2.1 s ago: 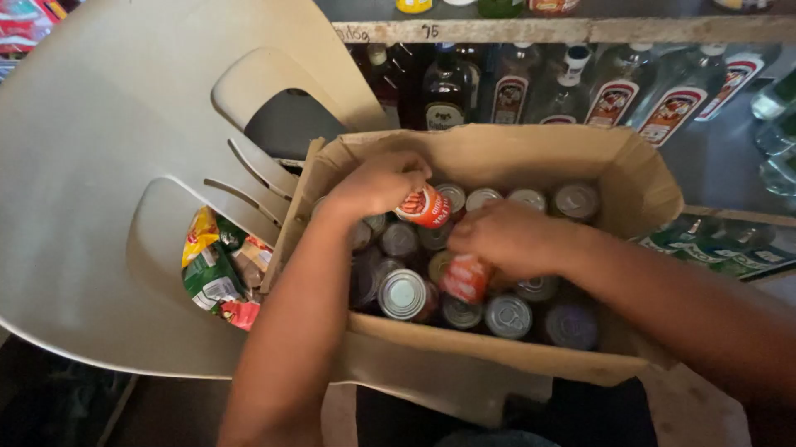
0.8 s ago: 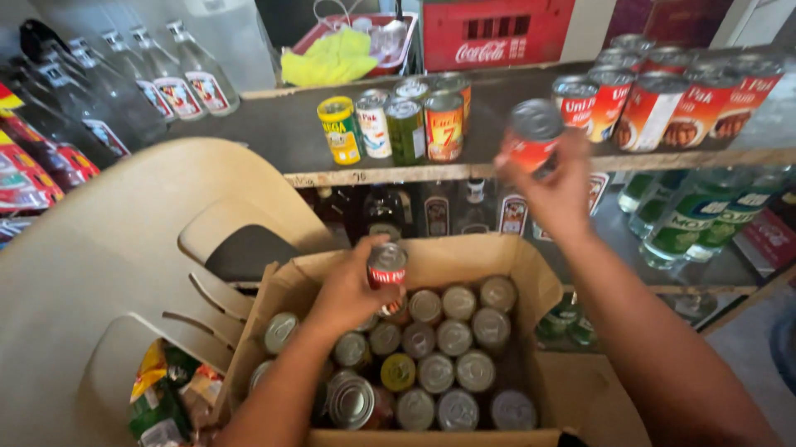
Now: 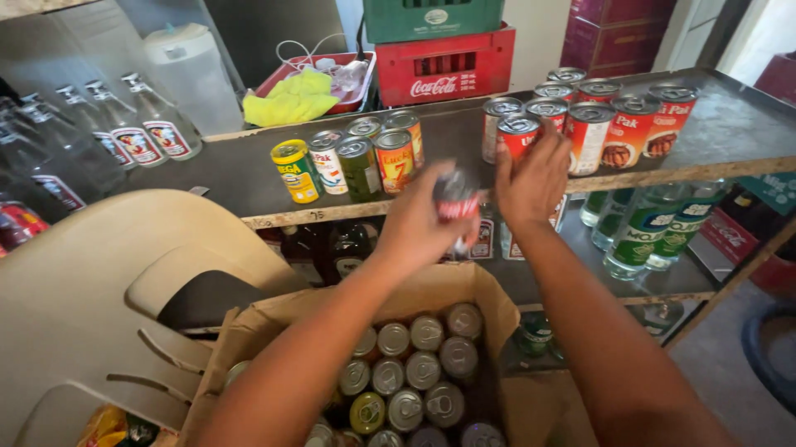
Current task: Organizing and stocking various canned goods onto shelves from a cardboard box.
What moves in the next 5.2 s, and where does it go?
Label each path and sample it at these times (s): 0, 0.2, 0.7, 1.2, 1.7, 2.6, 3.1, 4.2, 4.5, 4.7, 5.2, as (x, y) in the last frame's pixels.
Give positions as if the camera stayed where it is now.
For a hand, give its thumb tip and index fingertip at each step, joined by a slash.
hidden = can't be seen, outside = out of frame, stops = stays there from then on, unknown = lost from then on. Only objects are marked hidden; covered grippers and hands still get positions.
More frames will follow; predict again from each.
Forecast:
red Uni Pak squid can: (456, 205) (485, 148) (493, 151) hidden hidden hidden hidden (464, 146) stops
red Uni Pak squid can: (516, 140) (521, 138) (524, 151) hidden hidden hidden hidden (531, 175) stops
blue labelled can: hidden hidden hidden hidden (313, 407) (372, 375) (373, 373) (379, 157) (363, 161) (362, 168) (375, 214)
orange Lucky 7 can: outside outside outside outside outside outside outside (325, 173) (335, 172) (339, 173) (346, 210)
left hand: (471, 223)/(447, 164) (502, 166)/(472, 113) (498, 166)/(483, 121) unknown
right hand: (498, 149)/(550, 116) (525, 140)/(556, 115) (513, 166)/(548, 127) (511, 242)/(513, 221) (333, 413)/(329, 395) (378, 400)/(376, 356) (381, 398)/(376, 355) (374, 182)/(397, 144) (362, 188)/(389, 142) (363, 194)/(388, 148) (364, 218)/(388, 160)

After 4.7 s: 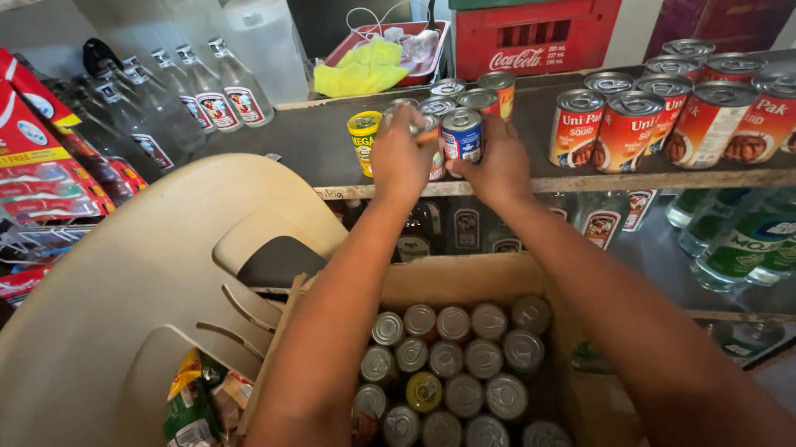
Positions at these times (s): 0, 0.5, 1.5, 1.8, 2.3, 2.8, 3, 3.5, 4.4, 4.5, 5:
blue labelled can: (461, 139) (474, 185) stops
orange Lucky 7 can: (429, 143) (432, 182) stops
orange Lucky 7 can: hidden hidden outside (357, 440) (424, 366) (454, 361) (452, 371) (495, 278) (549, 161) (545, 165) (539, 189)
red Uni Pak squid can: (337, 441) (337, 441) outside (412, 417) (474, 362) (494, 339) (490, 345) (540, 272) (603, 162) (600, 165) (596, 189)
left hand: (441, 140)/(418, 118) (416, 206)/(414, 169) outside (356, 436)/(370, 402) (419, 347)/(418, 313) (458, 365)/(446, 321) (459, 395)/(447, 328) (512, 307)/(492, 251) (557, 181)/(542, 138) (555, 184)/(540, 142) (529, 228)/(523, 186)
right hand: (449, 166)/(479, 121) (448, 190)/(485, 133) outside (424, 422)/(407, 405) (484, 348)/(461, 345) (505, 376)/(483, 314) (502, 369)/(492, 307) (542, 287)/(548, 242) (587, 174)/(614, 140) (589, 177)/(612, 143) (611, 206)/(636, 165)

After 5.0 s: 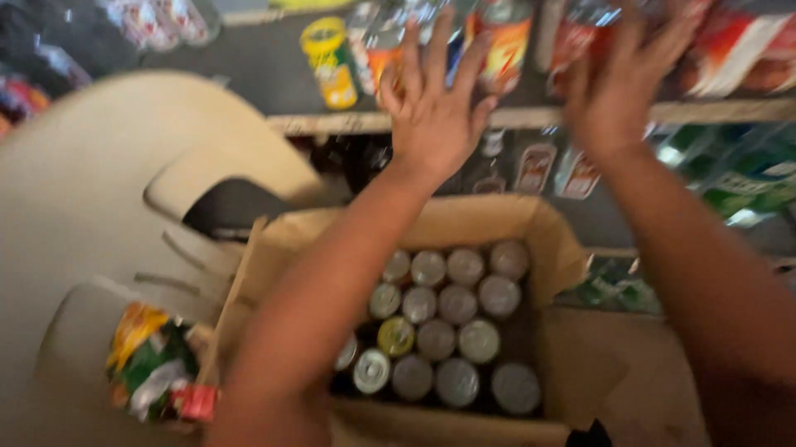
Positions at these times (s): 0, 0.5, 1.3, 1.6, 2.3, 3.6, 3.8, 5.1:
red Uni Pak squid can: (456, 382) (456, 382) (456, 382) (456, 382) (456, 382) (456, 382) (433, 402) (446, 274)
can with silver pull-tab lid: (478, 340) (478, 340) (478, 340) (478, 340) (478, 340) (459, 349) stops
left hand: (488, 101)/(482, 44) (376, 284)/(377, 272) (398, 301)/(383, 263) (400, 303)/(387, 265) (433, 389)/(436, 356) (417, 415)/(422, 401) (425, 425)/(431, 414) (447, 301)/(447, 260)
right hand: (590, 71)/(626, 12) (437, 200)/(431, 196) (425, 312)/(414, 275) (420, 309)/(421, 270) (472, 349)/(449, 330) (459, 382)/(455, 322) (453, 369)/(455, 315) (463, 348)/(461, 273)

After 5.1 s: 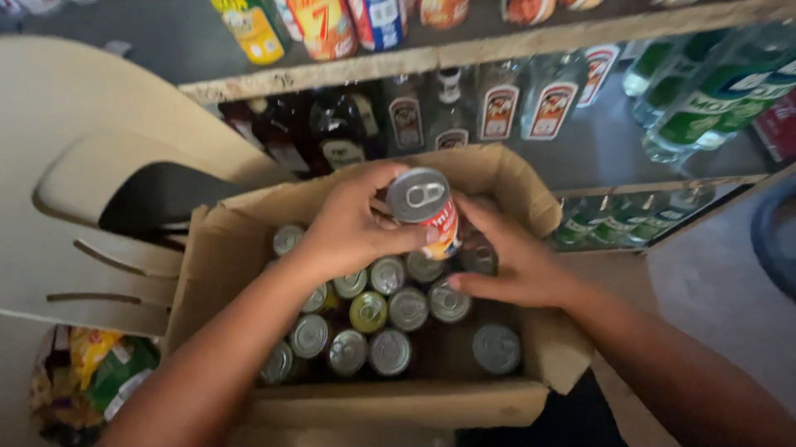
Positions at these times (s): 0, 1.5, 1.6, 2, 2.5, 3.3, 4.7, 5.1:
left hand: (432, 237)/(428, 187) (444, 232)/(448, 218) (397, 288)/(396, 282) (373, 330)/(375, 329) (391, 327)/(408, 305) (342, 293)/(350, 287) (273, 350)/(252, 342) (357, 335)/(292, 318)

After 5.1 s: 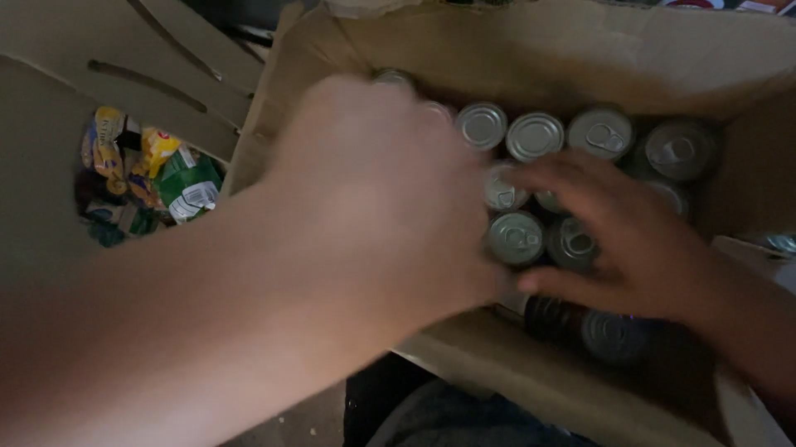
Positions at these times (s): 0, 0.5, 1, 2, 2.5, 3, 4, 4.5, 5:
light green Fresca sardines can: hidden (646, 122) (628, 123) outside outside outside (686, 131) (723, 132) outside
green Mega can with yellow lid: (479, 217) (492, 217) (505, 218) hidden hidden hidden hidden hidden hidden
left hand: (481, 277)/(405, 229) (475, 225)/(489, 203) (484, 251)/(506, 190) unknown
right hand: (521, 276)/(516, 188) (595, 182)/(630, 111) (581, 181)/(614, 104) outside outside (772, 46)/outside (636, 166)/(648, 119) (670, 166)/(678, 107) (762, 162)/outside

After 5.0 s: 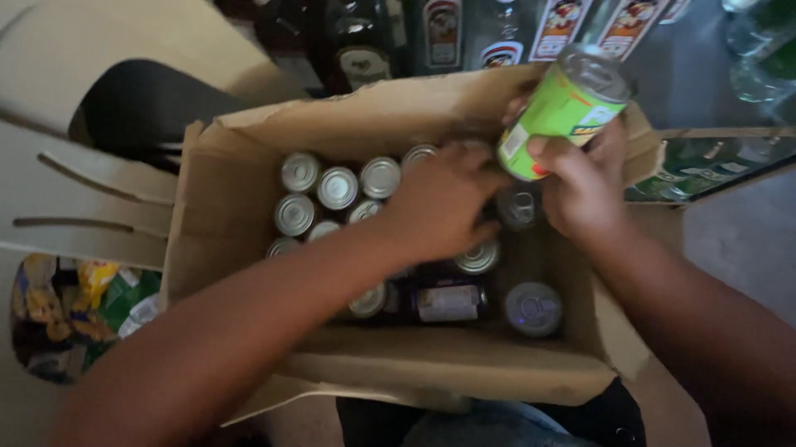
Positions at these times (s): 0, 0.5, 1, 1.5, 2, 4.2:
light green Fresca sardines can: (563, 114) (558, 119) (593, 26) outside outside hidden
green sardines can: (519, 206) (524, 208) (523, 162) (491, 128) (479, 130) hidden
left hand: (492, 232)/(505, 184) (522, 245)/(511, 172) (522, 158)/(491, 69) (514, 119)/outside (494, 108)/outside unknown
right hand: (538, 150)/(545, 88) (534, 151)/(542, 90) (560, 76)/outside (508, 0)/outside (449, 26)/outside outside

